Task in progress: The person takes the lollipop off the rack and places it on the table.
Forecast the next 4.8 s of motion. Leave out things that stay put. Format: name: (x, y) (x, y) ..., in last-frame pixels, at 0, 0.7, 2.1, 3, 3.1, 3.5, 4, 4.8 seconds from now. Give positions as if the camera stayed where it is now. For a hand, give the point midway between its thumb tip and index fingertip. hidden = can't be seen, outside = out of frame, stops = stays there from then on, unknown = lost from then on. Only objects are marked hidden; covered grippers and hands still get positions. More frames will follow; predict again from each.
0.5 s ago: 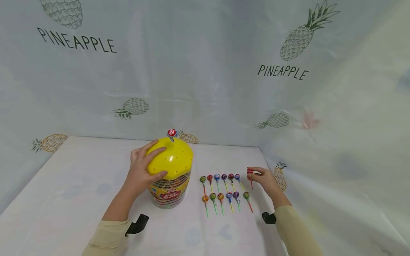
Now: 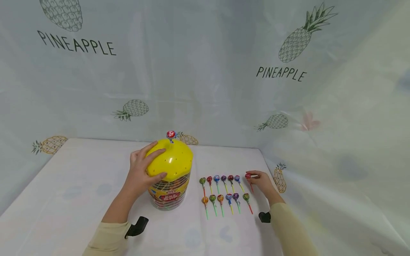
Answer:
right hand: (250, 178) (248, 180) (248, 172) (210, 149) (205, 147) (188, 142) (176, 138) (167, 135)

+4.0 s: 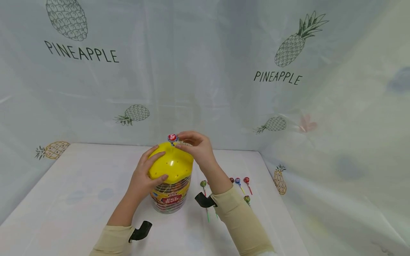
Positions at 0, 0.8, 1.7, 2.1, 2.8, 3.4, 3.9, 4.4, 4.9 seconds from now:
blue and pink lollipop with yellow stick: (172, 139) (172, 138) (203, 142) (216, 150) (228, 172) (244, 183) (254, 189) (257, 192) (255, 197)
right hand: (177, 141) (169, 138) (203, 142) (218, 150) (230, 171) (247, 181) (257, 187) (259, 194) (256, 200)

